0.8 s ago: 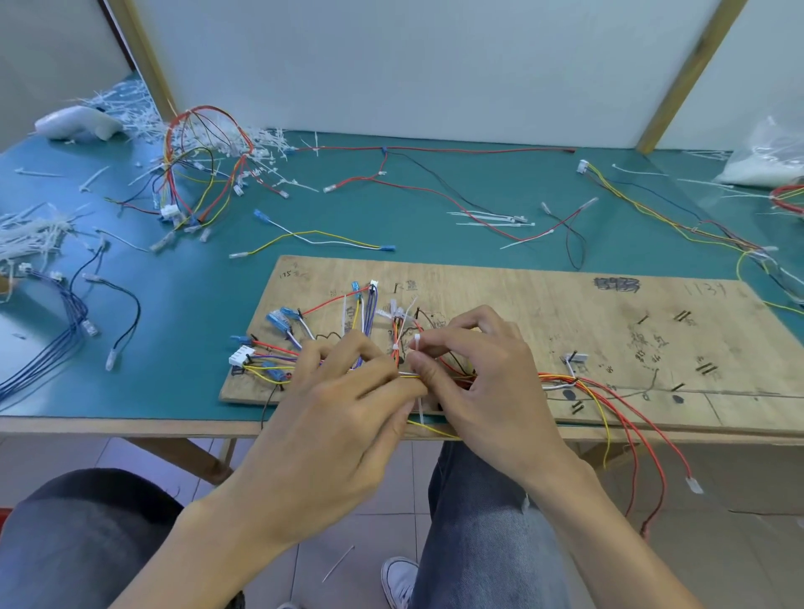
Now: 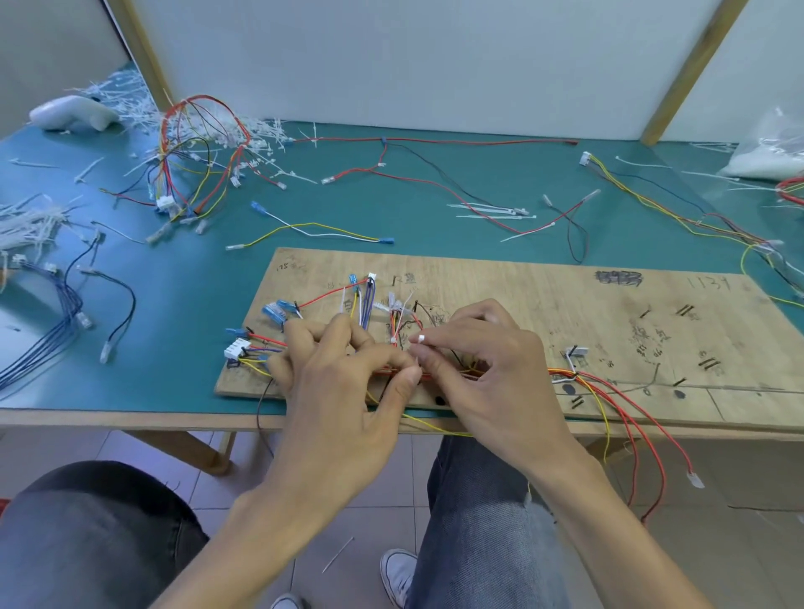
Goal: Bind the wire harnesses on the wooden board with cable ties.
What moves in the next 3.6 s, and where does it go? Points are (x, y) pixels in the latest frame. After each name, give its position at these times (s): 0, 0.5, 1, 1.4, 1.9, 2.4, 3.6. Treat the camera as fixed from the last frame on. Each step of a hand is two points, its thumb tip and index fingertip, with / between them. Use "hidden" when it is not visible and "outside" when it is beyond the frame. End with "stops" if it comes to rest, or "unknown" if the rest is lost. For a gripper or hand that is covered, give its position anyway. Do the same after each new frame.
white cable tie: (420, 344) (417, 348) (415, 349) (412, 357) (412, 350) (414, 319) hidden
left hand: (419, 365)/(412, 370) (424, 348)/(421, 357) (422, 346)/(417, 358) (421, 340)/(418, 352) (421, 330)/(420, 338) (422, 339)/(417, 351) (402, 307)/(419, 305)
right hand: (421, 350)/(418, 340) (424, 352)/(415, 347) (422, 352)/(412, 348) (424, 356)/(413, 359) (413, 360)/(408, 362) (410, 364)/(404, 368) (411, 366)/(408, 365)

